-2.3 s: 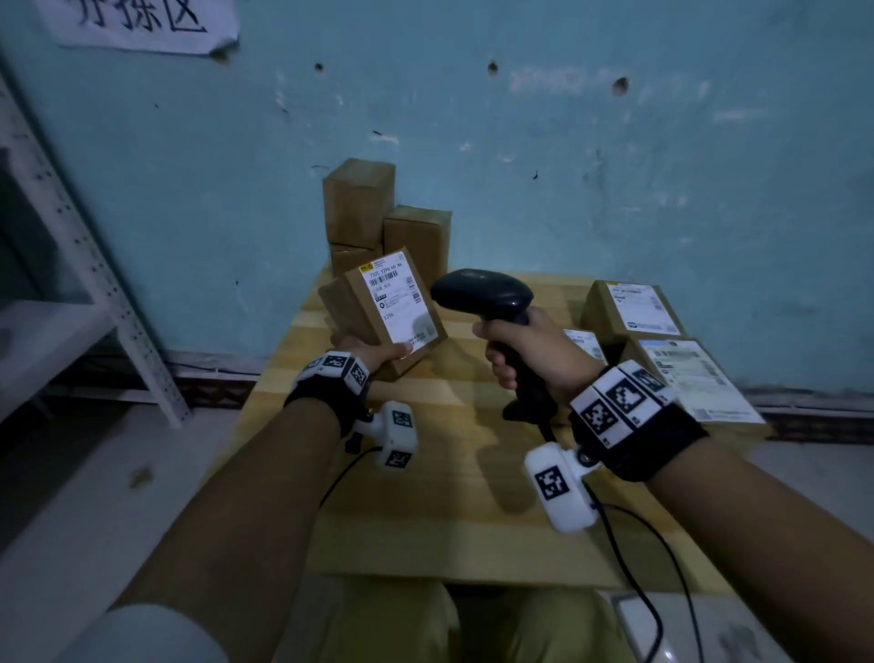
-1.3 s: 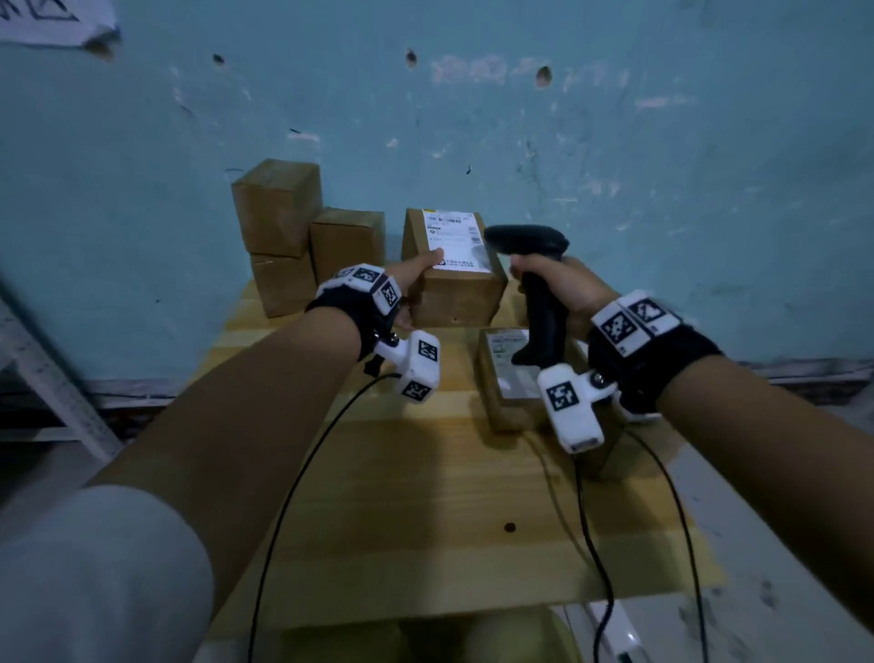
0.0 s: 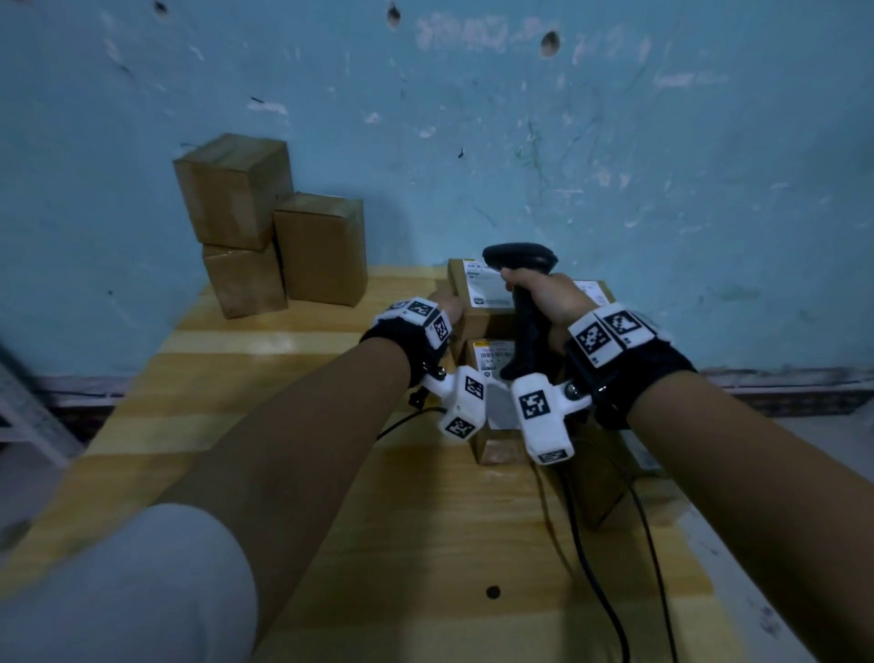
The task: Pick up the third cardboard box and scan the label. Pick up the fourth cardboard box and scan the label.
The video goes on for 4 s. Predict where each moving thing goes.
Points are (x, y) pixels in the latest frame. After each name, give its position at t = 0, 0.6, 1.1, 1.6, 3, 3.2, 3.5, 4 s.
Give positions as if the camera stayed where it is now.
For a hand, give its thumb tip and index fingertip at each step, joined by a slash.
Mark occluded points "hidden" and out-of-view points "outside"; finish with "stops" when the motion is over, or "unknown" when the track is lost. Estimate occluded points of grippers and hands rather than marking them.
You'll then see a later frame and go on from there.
black handheld barcode scanner: (527, 294) (427, 352) (427, 377) (426, 378) (431, 383) stops
brown cardboard box with label: (322, 247) (322, 247) (322, 247) (322, 241) hidden (343, 266) (351, 298) (342, 304)
left hand: (457, 316)/(451, 321) (349, 346)/(352, 354) (342, 270)/(320, 223) (350, 259)/(330, 216) unknown
right hand: (488, 270)/(504, 287) (390, 327)/(404, 339) (395, 359)/(399, 365) (394, 361)/(402, 367) (401, 367)/(403, 369) (403, 367)/(403, 370) (401, 368)/(403, 374) (405, 371)/(416, 377)

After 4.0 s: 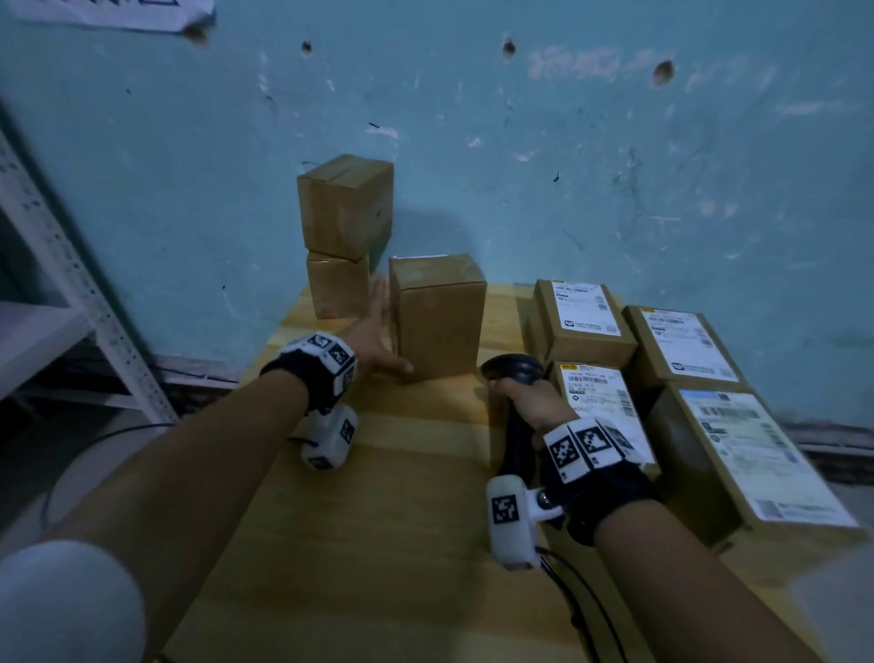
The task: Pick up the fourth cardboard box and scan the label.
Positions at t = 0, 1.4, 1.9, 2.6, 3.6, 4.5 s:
black handheld barcode scanner: (516, 403) (520, 418) (521, 419) (502, 386) (494, 378) (512, 371)
brown cardboard box with label: (437, 316) (391, 303) (416, 334) (404, 336) (402, 330) (420, 341)
left hand: (413, 374)/(379, 282) (389, 351)/(317, 266) (381, 366)/(357, 295) (356, 335)/(378, 348) (397, 350)/(395, 319) (393, 361)/(351, 298)
right hand: (494, 386)/(501, 393) (491, 410)/(512, 422) (492, 403)/(519, 411) (470, 355)/(462, 365) (454, 371)/(460, 356) (471, 378)/(473, 350)

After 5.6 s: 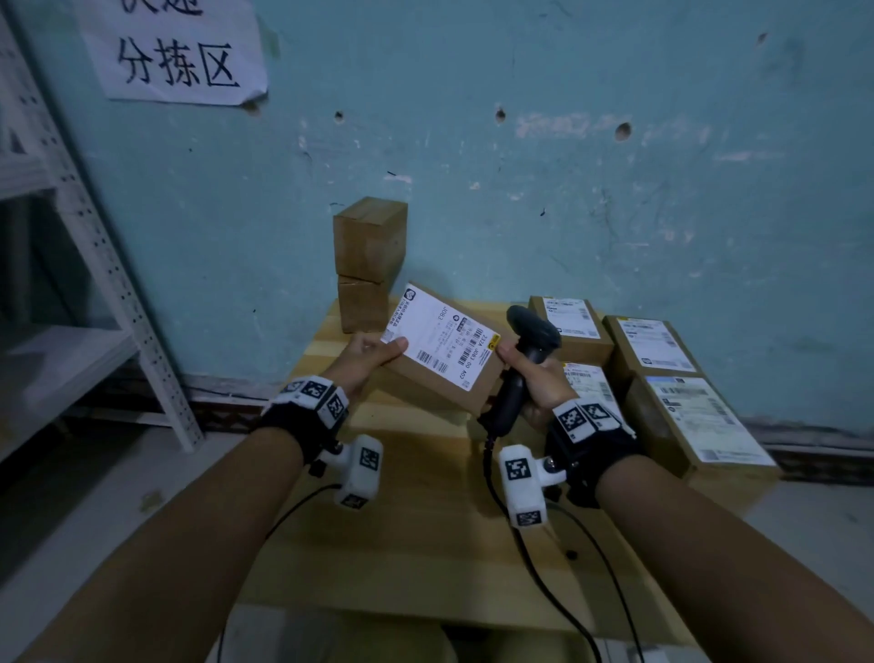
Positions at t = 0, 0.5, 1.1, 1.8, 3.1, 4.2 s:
black handheld barcode scanner: (519, 362) (518, 362) (523, 364) (528, 357) (518, 349) (478, 367)
brown cardboard box with label: (440, 349) (432, 317) (449, 338) (453, 346) (435, 353) (384, 348)
left hand: (414, 342)/(392, 345) (403, 339)/(360, 308) (412, 348)/(383, 332) (419, 391)/(408, 358) (412, 392)/(401, 360) (403, 369)/(373, 373)
right hand: (495, 350)/(498, 346) (492, 353)/(497, 346) (503, 346)/(500, 336) (506, 340)/(508, 333) (489, 338)/(494, 325) (448, 364)/(454, 372)

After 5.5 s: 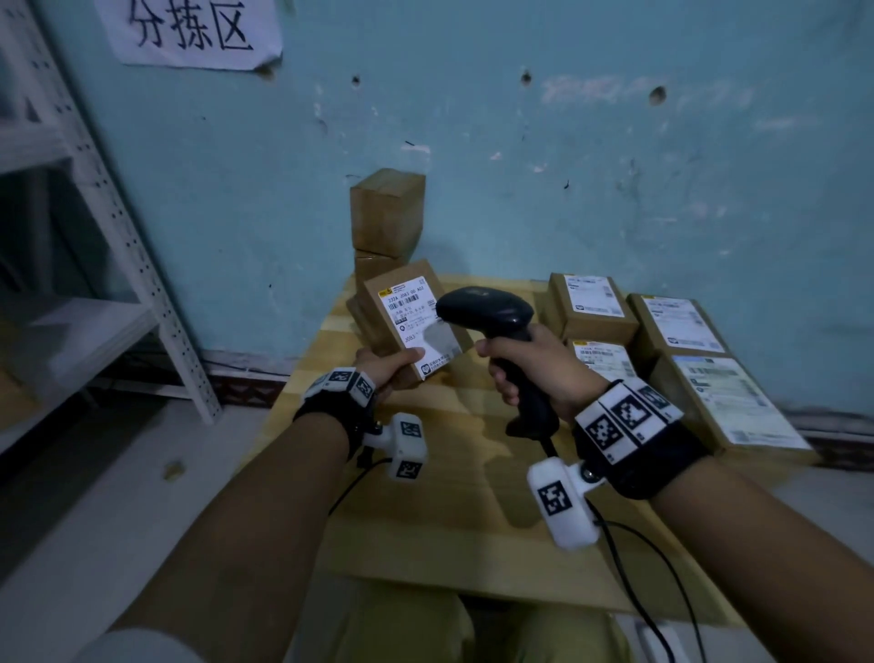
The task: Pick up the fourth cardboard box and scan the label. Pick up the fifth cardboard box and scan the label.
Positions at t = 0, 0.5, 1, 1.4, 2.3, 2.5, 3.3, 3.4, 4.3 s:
black handheld barcode scanner: (508, 344) (565, 318) (723, 249) (716, 292) (699, 280) (644, 277) (514, 367) stops
brown cardboard box with label: (408, 321) (464, 282) (632, 230) (645, 279) (628, 285) stops
left hand: (427, 352)/(402, 353) (454, 293)/(452, 307) (623, 211)/(618, 244) (643, 251)/(625, 283) (571, 264)/(547, 285) (516, 283)/(502, 293) (409, 305)/(402, 294) (417, 301)/(396, 278) (404, 217)/(361, 186)
right hand: (476, 350)/(484, 357) (525, 302)/(534, 310) (696, 223)/(691, 236) (689, 267)/(681, 279) (670, 252)/(670, 271) (606, 257)/(618, 267) (488, 352)/(493, 364) (490, 354)/(494, 368) (488, 358)/(495, 372)

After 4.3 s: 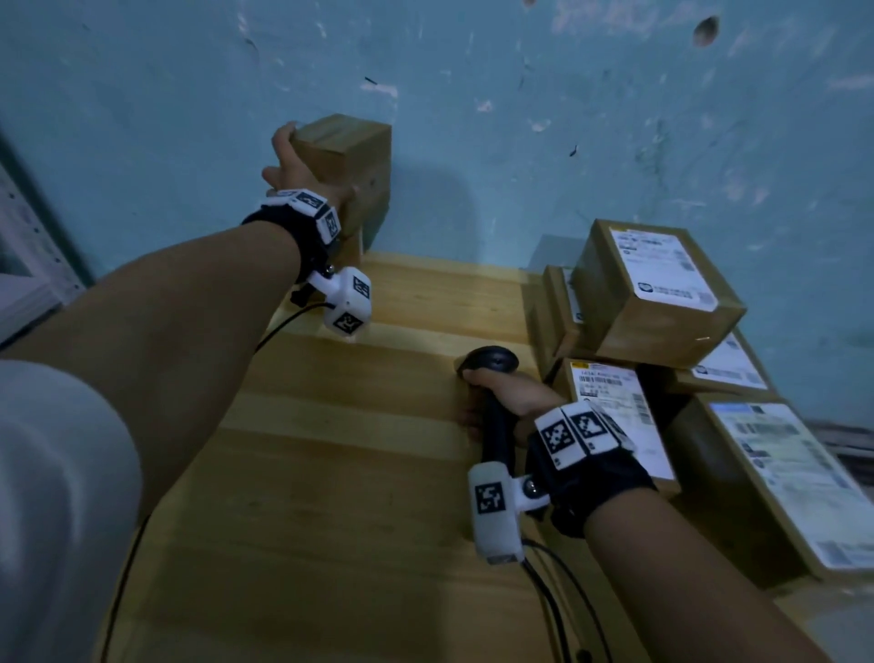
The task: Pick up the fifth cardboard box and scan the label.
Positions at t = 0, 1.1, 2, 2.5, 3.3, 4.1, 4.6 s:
black handheld barcode scanner: (494, 396) (539, 374) (544, 365) (553, 349) (531, 338) (403, 381) (410, 376)
thick taped cardboard box with label: (341, 167) (381, 189) (449, 258) (446, 272) (415, 270) (275, 325) (291, 330)
left hand: (355, 181)/(296, 133) (359, 245)/(265, 230) (385, 325)/(360, 312) (365, 345)/(371, 294) (394, 339)/(346, 280) (267, 396)/(196, 348) (298, 396)/(207, 343)
right hand: (460, 378)/(469, 396) (500, 331)/(508, 348) (492, 317)/(491, 320) (490, 340)/(503, 337) (454, 347)/(488, 299) (342, 378)/(347, 350) (359, 351)/(369, 384)

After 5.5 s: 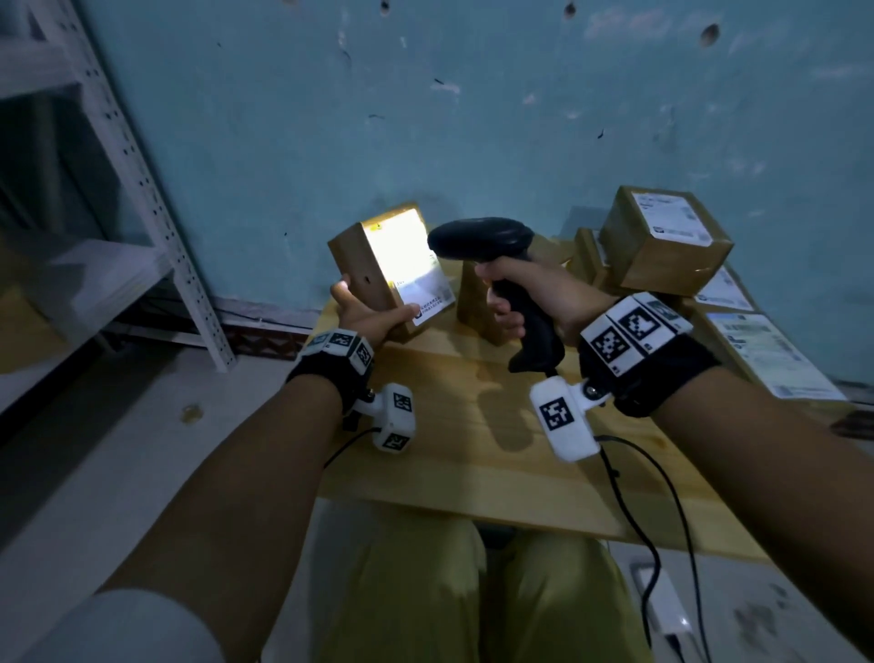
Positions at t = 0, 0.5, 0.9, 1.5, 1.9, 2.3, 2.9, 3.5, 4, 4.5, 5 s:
black handheld barcode scanner: (511, 280) (521, 287) (526, 290) (541, 278) (611, 291) (661, 404) (706, 406) (643, 366) stops
thick taped cardboard box with label: (392, 268) (392, 268) (392, 268) (423, 259) (516, 274) (564, 374) (591, 404) (574, 399) stops
small cardboard box with label: (489, 298) (489, 298) (489, 298) (489, 298) (489, 298) (489, 298) (489, 298) (489, 298) (523, 289) (524, 280) (502, 261)
left hand: (413, 307)/(344, 281) (411, 307)/(343, 282) (411, 308)/(338, 281) (414, 275)/(423, 282) (502, 285)/(505, 302) (559, 369)/(536, 383) (594, 393)/(558, 399) (603, 383)/(560, 392) (526, 272)/(476, 252) (544, 293)/(493, 245) (504, 262)/(464, 223)
right hand: (474, 273)/(489, 283) (486, 279)/(502, 291) (489, 284)/(503, 293) (508, 266)/(503, 268) (574, 270)/(559, 266) (616, 374)/(606, 371) (658, 372)/(655, 376) (605, 332)/(603, 344) stops

